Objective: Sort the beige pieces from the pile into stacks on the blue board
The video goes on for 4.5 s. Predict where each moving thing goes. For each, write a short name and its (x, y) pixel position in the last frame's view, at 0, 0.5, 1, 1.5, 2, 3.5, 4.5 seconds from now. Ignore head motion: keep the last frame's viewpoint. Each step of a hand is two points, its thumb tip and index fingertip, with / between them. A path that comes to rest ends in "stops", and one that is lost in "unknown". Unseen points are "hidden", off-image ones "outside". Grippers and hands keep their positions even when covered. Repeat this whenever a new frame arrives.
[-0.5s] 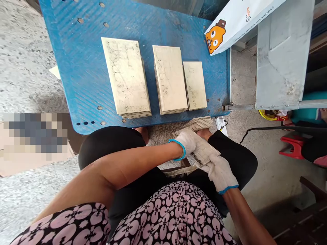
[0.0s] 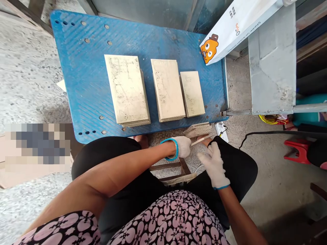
small beige rectangular piece: (198, 142) (200, 115) (200, 98) (193, 90) stops
left hand: (187, 153)/(186, 153) (196, 134)/(194, 137) (193, 135)/(189, 126) (190, 148)/(188, 145) (191, 148)/(189, 144) (184, 138)/(186, 138) (186, 139)/(188, 138)

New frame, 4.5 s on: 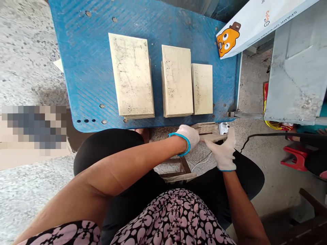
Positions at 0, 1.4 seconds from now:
small beige rectangular piece: (211, 138) (214, 103)
left hand: (192, 139)/(193, 138) (208, 128)/(196, 119)
right hand: (205, 139)/(230, 127) (200, 117)/(223, 102)

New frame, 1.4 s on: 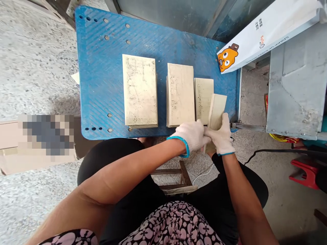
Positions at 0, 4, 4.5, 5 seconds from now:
small beige rectangular piece: (216, 116) (206, 99) stops
small beige rectangular piece: hidden (212, 141) (213, 130) (220, 110)
left hand: (210, 139)/(198, 130) (206, 147)/(200, 148) (209, 136)/(202, 141) (197, 153)/(195, 146)
right hand: (202, 128)/(224, 114) (202, 155)/(230, 143) (194, 148)/(221, 131) (205, 119)/(231, 108)

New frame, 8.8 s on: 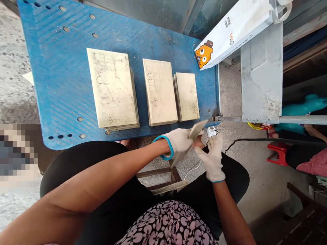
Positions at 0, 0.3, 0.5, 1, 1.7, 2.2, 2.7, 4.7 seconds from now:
small beige rectangular piece: (192, 138) (194, 127) (194, 122) (193, 95) (185, 93) stops
left hand: (192, 141)/(187, 145) (191, 130)/(188, 134) (194, 125)/(189, 131) (182, 155)/(182, 151) (184, 155)/(181, 150) (186, 159)/(184, 154) (188, 169)/(183, 163) (190, 127)/(184, 134)
right hand: (195, 149)/(219, 134) (181, 148)/(204, 127) (180, 142)/(203, 122) (184, 107)/(204, 92) (179, 102)/(195, 89) (194, 94)/(208, 88) (188, 137)/(208, 131) (177, 143)/(203, 125)

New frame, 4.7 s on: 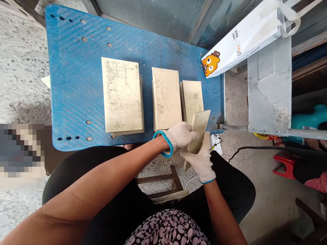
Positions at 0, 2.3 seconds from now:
small beige rectangular piece: (198, 133) (195, 103)
left hand: (196, 136)/(189, 142) (187, 174)/(184, 169)
right hand: (181, 151)/(208, 133) (194, 138)/(212, 133)

